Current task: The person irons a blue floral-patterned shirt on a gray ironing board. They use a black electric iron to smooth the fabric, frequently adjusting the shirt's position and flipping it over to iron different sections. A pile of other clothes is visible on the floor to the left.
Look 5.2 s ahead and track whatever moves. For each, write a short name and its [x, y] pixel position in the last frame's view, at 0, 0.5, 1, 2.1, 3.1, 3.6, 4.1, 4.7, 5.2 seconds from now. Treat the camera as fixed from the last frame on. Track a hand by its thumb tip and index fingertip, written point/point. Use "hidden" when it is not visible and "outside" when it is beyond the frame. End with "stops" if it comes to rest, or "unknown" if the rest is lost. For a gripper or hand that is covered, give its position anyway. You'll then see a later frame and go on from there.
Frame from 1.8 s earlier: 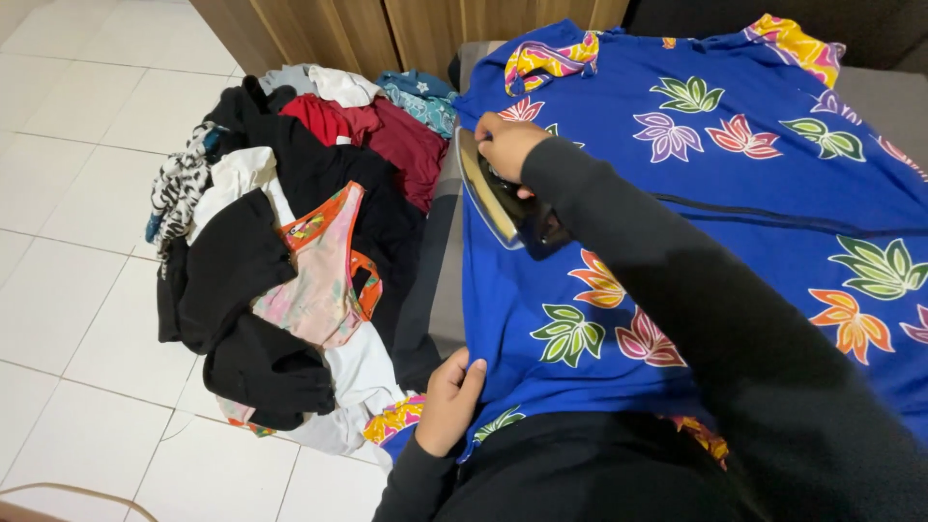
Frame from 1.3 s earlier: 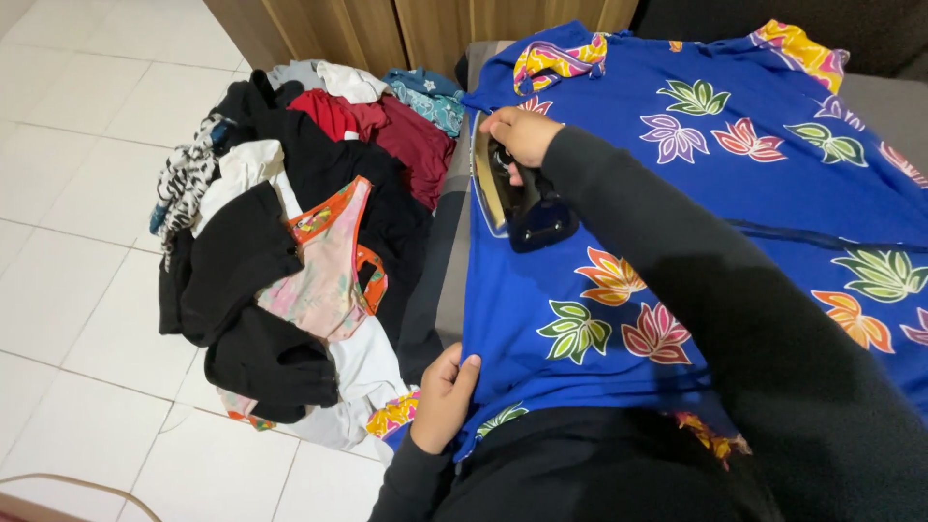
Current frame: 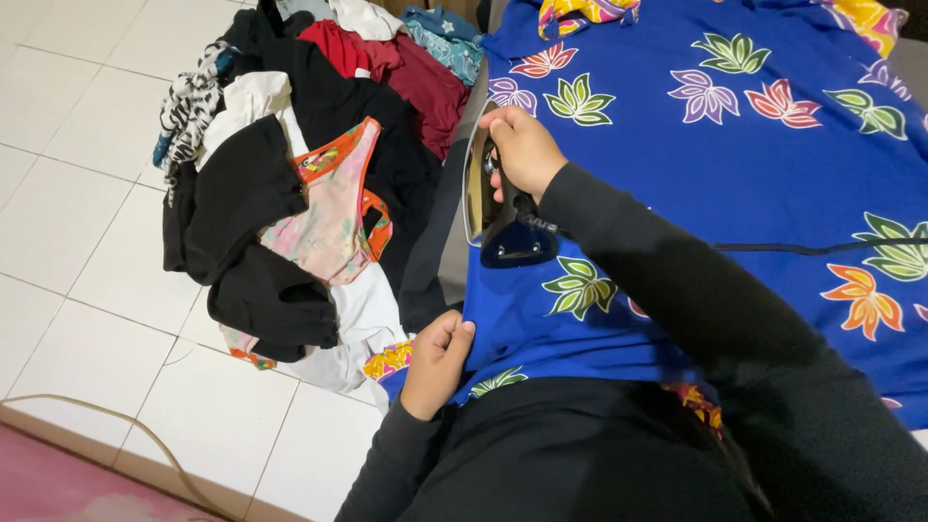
black electric iron: [503, 200] [500, 209] [500, 205] [552, 194] [612, 86] [627, 66] [680, 225] [720, 155] [716, 60]
blue floral-patterned shirt: [696, 196] [702, 196] [689, 189] [704, 188] [727, 180] [724, 186] [747, 182] [727, 180] [727, 180]
left hand: [469, 318]/[466, 349] [471, 316]/[467, 347] [473, 316]/[463, 347] [458, 315]/[439, 341] [501, 98]/[478, 97] [497, 104]/[480, 98] [498, 103]/[486, 94] [583, 139]/[578, 108] [554, 130]/[539, 100]
right hand: [497, 123]/[481, 127] [493, 139]/[478, 141] [495, 136]/[480, 136] [545, 161]/[529, 151] [623, 28]/[642, 38] [610, 7]/[641, 23] [660, 218]/[699, 207] [704, 127]/[758, 123] [701, 16]/[755, 26]

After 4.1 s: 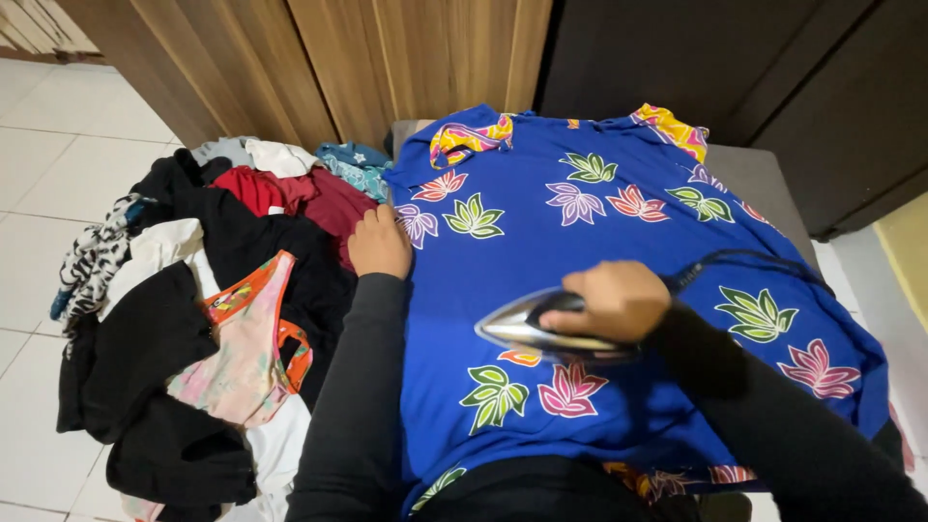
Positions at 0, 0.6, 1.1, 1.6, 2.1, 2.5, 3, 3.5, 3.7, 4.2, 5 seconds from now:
black electric iron: [563, 325] [587, 258] [571, 180] [565, 190] [590, 315] [546, 345] [482, 226] [470, 195] [472, 231] [475, 337] [662, 314]
blue floral-patterned shirt: [616, 276] [599, 277] [599, 277] [590, 275] [606, 273] [598, 271] [579, 264] [574, 270] [577, 285] [588, 297] [587, 292]
left hand: [401, 227]/[389, 221] [476, 253]/[468, 227] [452, 245]/[436, 222] [410, 232]/[391, 226] [410, 249]/[391, 248] [399, 317]/[385, 302] [383, 319]/[384, 309] [376, 313]/[379, 307] [373, 314]/[376, 306] [365, 318]/[368, 308] [398, 334]/[384, 347]
right hand: [543, 323]/[577, 306] [568, 237]/[609, 230] [551, 151]/[595, 153] [547, 156]/[585, 160] [574, 300]/[609, 293] [531, 343]/[566, 319] [449, 207]/[492, 199] [436, 168]/[478, 172] [444, 209]/[484, 205] [450, 332]/[487, 311] [649, 293]/[689, 292]

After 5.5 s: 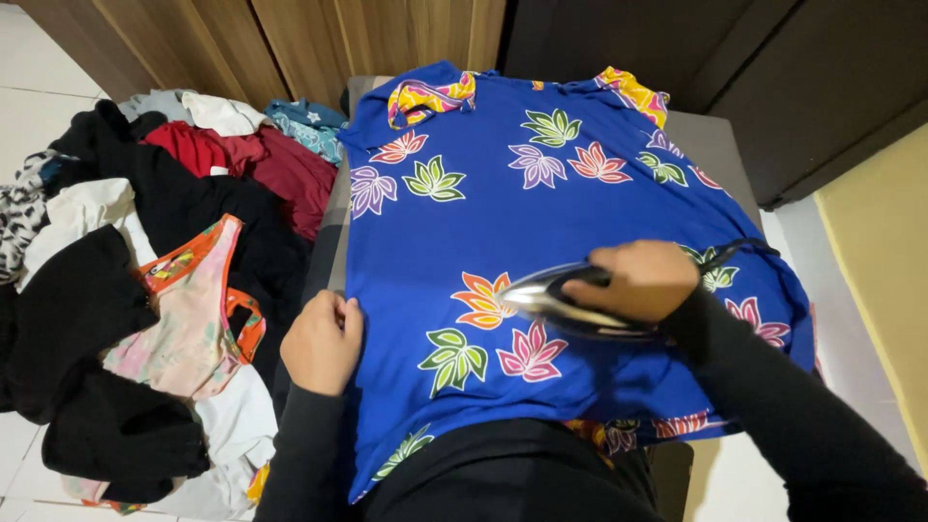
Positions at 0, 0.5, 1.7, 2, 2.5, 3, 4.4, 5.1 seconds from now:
black electric iron: [583, 302] [517, 214] [538, 217] [579, 283] [608, 219] [589, 149] [738, 99] [737, 110]
blue floral-patterned shirt: [548, 246] [549, 258] [550, 268] [555, 248] [556, 253] [562, 253] [547, 255] [453, 267]
left hand: [351, 302]/[341, 322] [349, 303]/[342, 319] [343, 296]/[333, 315] [344, 298]/[336, 317] [346, 298]/[340, 318] [346, 297]/[339, 316] [376, 314]/[351, 323] [161, 312]/[144, 322]
right hand: [571, 289]/[604, 279] [497, 192]/[539, 196] [516, 192]/[549, 190] [558, 261]/[597, 262] [590, 183]/[629, 206] [574, 107]/[610, 129] [737, 142]/[765, 135] [697, 213]/[703, 209]

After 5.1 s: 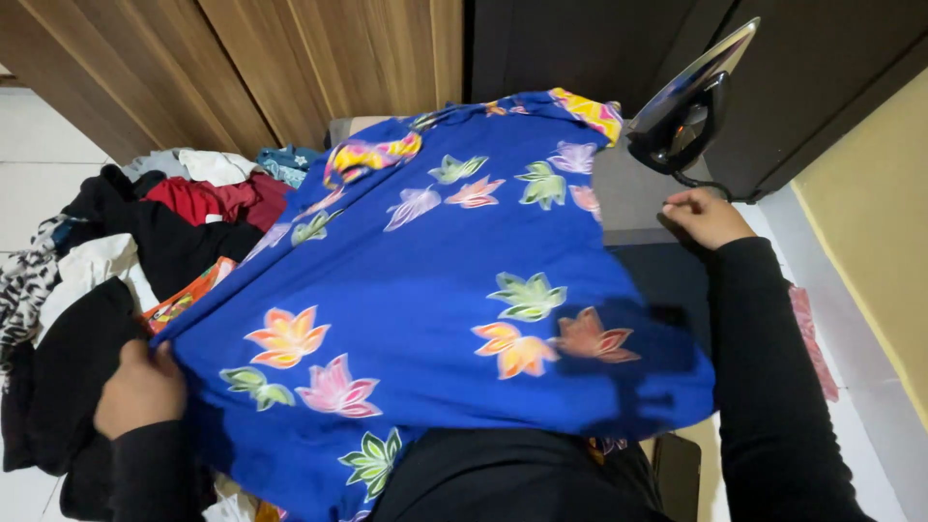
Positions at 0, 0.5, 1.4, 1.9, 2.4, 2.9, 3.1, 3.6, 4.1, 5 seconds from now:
black electric iron: [689, 104] [689, 104] [689, 104] [689, 104] [689, 104] [689, 104] [689, 104] [689, 104] [689, 104] [484, 329]
blue floral-patterned shirt: [442, 283] [443, 273] [448, 267] [455, 264] [455, 255] [447, 259] [440, 255] [428, 281] [433, 283] [425, 283]
left hand: [167, 347]/[152, 358] [324, 240]/[288, 219] [389, 183]/[357, 164] [423, 193]/[393, 140] [362, 131]/[356, 115] [359, 172]/[327, 123] [337, 262]/[306, 232] [275, 377]/[273, 397] [268, 384]/[261, 396] [363, 377]/[354, 392]
right hand: [660, 207]/[667, 203] [573, 170]/[576, 180] [547, 124]/[555, 127] [545, 127]/[554, 130] [549, 109]/[553, 111] [547, 150]/[560, 130] [575, 198]/[576, 206] [625, 295]/[634, 309] [697, 177]/[737, 162] [481, 308]/[512, 293]

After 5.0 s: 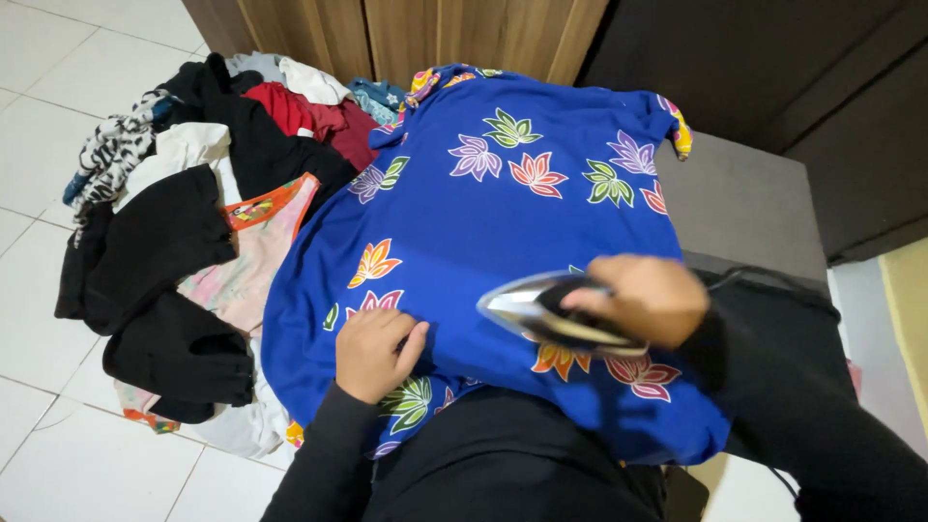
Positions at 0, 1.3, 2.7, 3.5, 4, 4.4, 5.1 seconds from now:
black electric iron: [566, 313] [499, 197] [561, 153] [562, 252] [647, 330] [691, 303] [645, 313]
left hand: [428, 327]/[414, 339] [425, 286]/[400, 245] [459, 268]/[439, 241] [455, 270]/[436, 247] [460, 274]/[440, 250] [461, 277]/[441, 251] [483, 250]/[484, 228]
right hand: [568, 291]/[600, 286] [483, 151]/[510, 163] [565, 101]/[584, 132] [555, 214]/[583, 224] [642, 301]/[679, 307] [696, 262]/[728, 286] [667, 310]/[635, 281]

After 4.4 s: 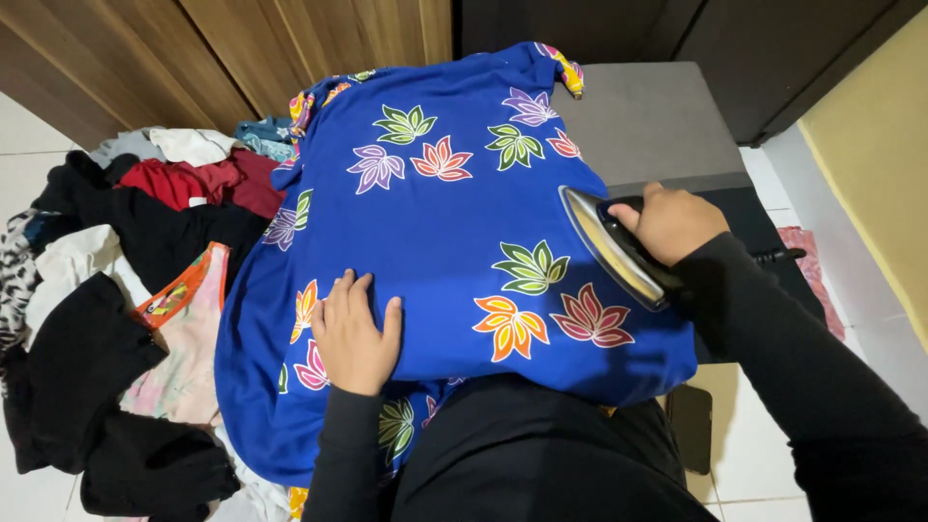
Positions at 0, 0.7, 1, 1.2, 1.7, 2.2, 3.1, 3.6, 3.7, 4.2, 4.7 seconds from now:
black electric iron: [624, 244] [575, 275] [585, 259] [598, 245] [598, 237] [603, 188] [570, 152] [619, 269] [615, 261] [544, 157] [538, 194]
blue floral-patterned shirt: [435, 244] [435, 244] [435, 244] [435, 244] [415, 252] [415, 248] [439, 251] stops
left hand: [397, 299]/[369, 280] [414, 261]/[409, 238] [477, 164]/[494, 151] [517, 117]/[542, 107] [535, 67]/[536, 72] [532, 65]/[534, 70] [473, 173]/[457, 144] [440, 165]/[422, 140] [440, 164]/[423, 141] [441, 167]/[421, 142] [416, 161]/[394, 145]
right hand: [613, 204]/[652, 215] [593, 266]/[557, 247] [611, 257]/[580, 240] [638, 266]/[610, 227] [629, 267]/[611, 225] [615, 203]/[612, 169] [580, 130]/[573, 102] [651, 266]/[639, 222] [647, 257]/[634, 215] [565, 135]/[556, 109] [555, 175]/[550, 144]

